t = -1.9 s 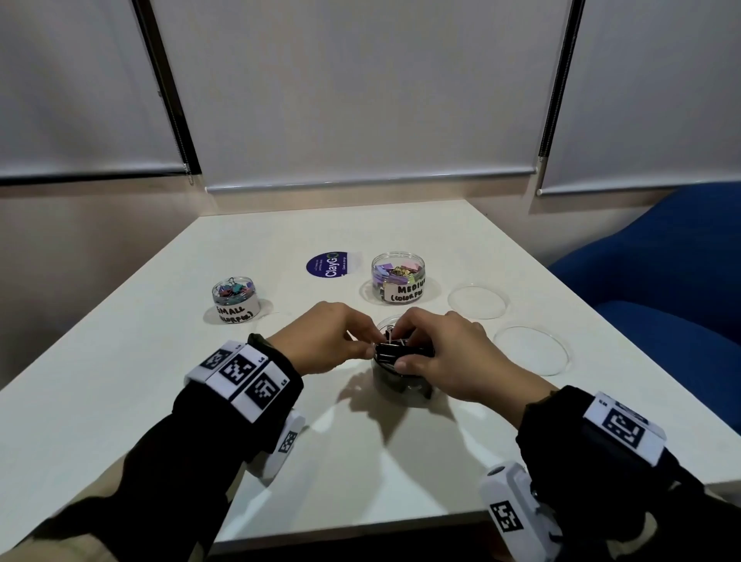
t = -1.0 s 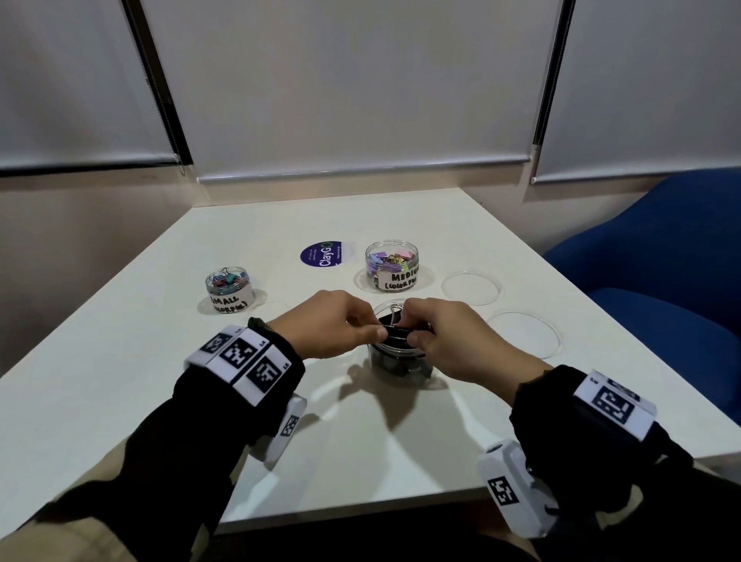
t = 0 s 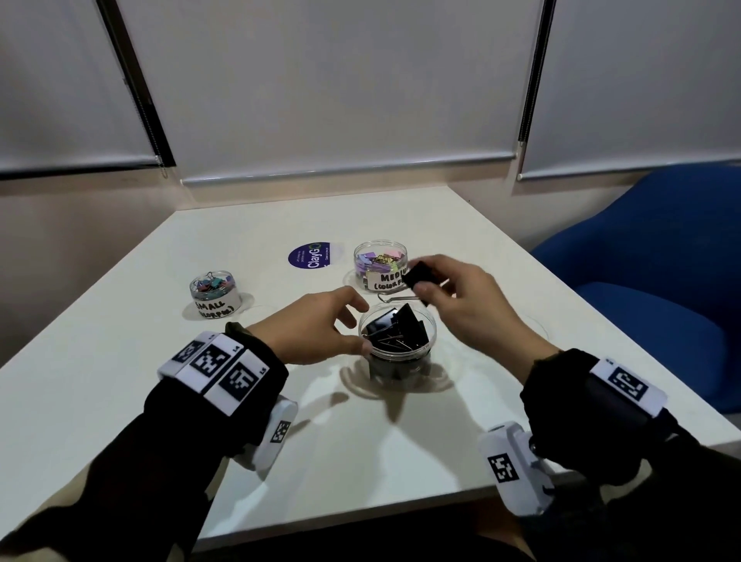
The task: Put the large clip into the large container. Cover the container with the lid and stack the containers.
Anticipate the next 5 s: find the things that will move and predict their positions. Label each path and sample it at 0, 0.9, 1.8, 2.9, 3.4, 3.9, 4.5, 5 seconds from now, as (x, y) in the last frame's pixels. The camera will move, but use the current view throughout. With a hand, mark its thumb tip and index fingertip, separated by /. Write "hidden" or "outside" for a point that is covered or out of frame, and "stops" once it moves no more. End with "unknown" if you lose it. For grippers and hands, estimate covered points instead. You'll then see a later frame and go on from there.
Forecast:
large black binder clip: (421, 276) (388, 321) (411, 331) (397, 326) (397, 326) hidden hidden hidden
clear container labeled LARGE: (398, 351) (398, 351) (398, 351) (391, 351) (382, 355) (381, 323) (378, 344) (371, 364)
large clear lid: (527, 330) hidden hidden (426, 270) (382, 329) (401, 303) (409, 318) (405, 340)
left hand: (376, 346)/(369, 309) (383, 327)/(382, 315) (403, 333)/(405, 317) (396, 378)/(377, 331) (370, 400)/(360, 372) (331, 323)/(348, 304) (362, 275)/(428, 320) (347, 294)/(418, 339)
right hand: (416, 285)/(407, 266) (406, 302)/(388, 289) (423, 324)/(415, 316) (395, 281)/(446, 243) (368, 366)/(373, 295) (384, 344)/(373, 270) (380, 342)/(369, 255) (379, 355)/(357, 277)

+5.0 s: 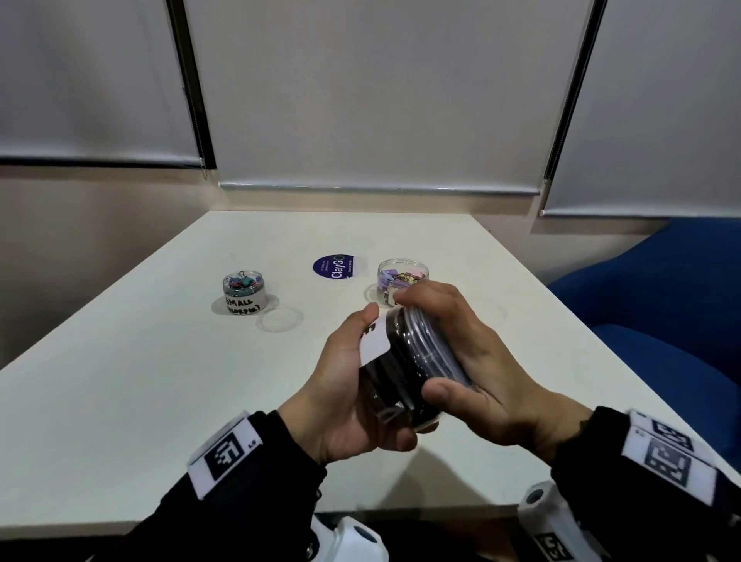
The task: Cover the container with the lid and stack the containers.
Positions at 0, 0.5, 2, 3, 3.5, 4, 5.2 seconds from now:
clear container labeled LARGE: (403, 369) (353, 320) (374, 338) stops
large clear lid: (435, 351) (388, 302) (378, 316) stops
clear container labeled MEDIUM (COLORFUL): (402, 282) (402, 282) (402, 282) (402, 282) (401, 288) (405, 260) (287, 330)
medium clear lid: (479, 311) (479, 311) (473, 308) (396, 235) (399, 262) (402, 235) (262, 288)
left hand: (382, 304)/(443, 353) (347, 279)/(345, 273) (385, 281)/(367, 275) (378, 236)/(379, 241) (348, 277)/(346, 282) (340, 254)/(340, 262) (282, 290)/(353, 312)
right hand: (416, 360)/(396, 290) (364, 278)/(351, 254) (483, 339)/(476, 320) (385, 266)/(388, 206) (379, 282)/(386, 250) (387, 262)/(393, 219) (243, 287)/(208, 271)

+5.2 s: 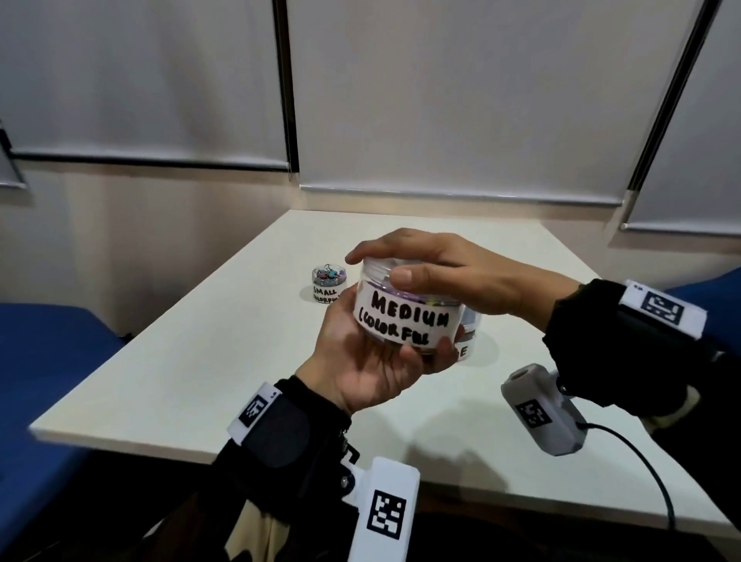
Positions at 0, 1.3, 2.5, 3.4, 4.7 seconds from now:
clear container labeled LARGE: (464, 336) (464, 336) (456, 332) (454, 305) (454, 305)
large clear lid: (470, 315) (470, 315) (456, 311) (455, 287) (455, 287)
clear container labeled MEDIUM (COLORFUL): (408, 309) (442, 291) (456, 286) (457, 265) (457, 261)
medium clear lid: (411, 269) (444, 260) (458, 261) (459, 244) (461, 246)
clear container labeled SMALL (COLORFUL): (329, 284) (329, 284) (329, 284) hidden (360, 309)
left hand: (397, 277)/(459, 301) (398, 267)/(436, 282) (453, 345)/(455, 343) (378, 272)/(369, 257) (373, 310)/(354, 285)
right hand: (386, 269)/(346, 256) (425, 287)/(418, 239) (472, 315)/(463, 259) (468, 281)/(457, 248) (406, 320)/(387, 302)

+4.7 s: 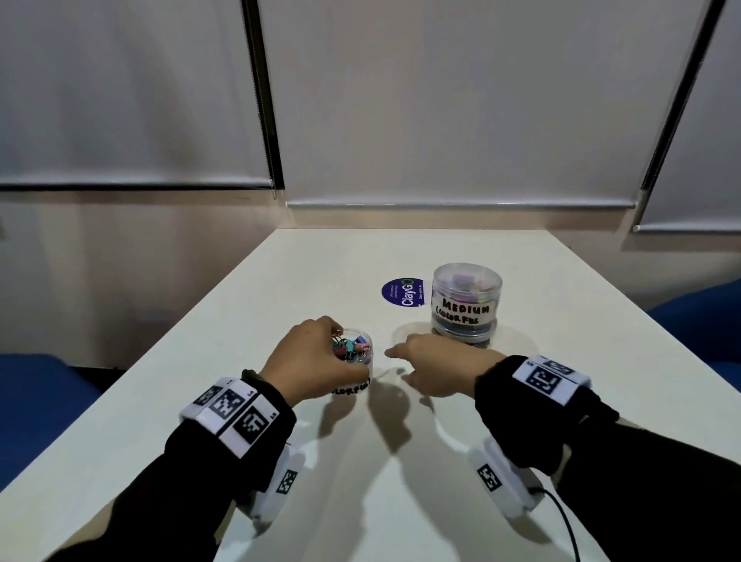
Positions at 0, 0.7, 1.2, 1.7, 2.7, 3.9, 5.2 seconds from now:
clear container labeled SMALL (COLORFUL): (351, 362) (342, 393) (345, 406) (350, 407) (487, 429) (520, 361) (476, 263)
small clear lid: (399, 378) (395, 383) (345, 371) (345, 389) (510, 409) (543, 342) (478, 245)
left hand: (366, 366)/(343, 332) (352, 397)/(346, 355) (325, 430)/(323, 409) (324, 412)/(327, 400) (505, 405)/(529, 462) (583, 387)/(558, 355) (520, 271)/(446, 232)
right hand: (407, 371)/(383, 347) (400, 403)/(378, 355) (328, 394)/(351, 356) (331, 418)/(325, 379) (521, 410)/(460, 349) (526, 312)/(535, 296) (578, 515)/(564, 452)

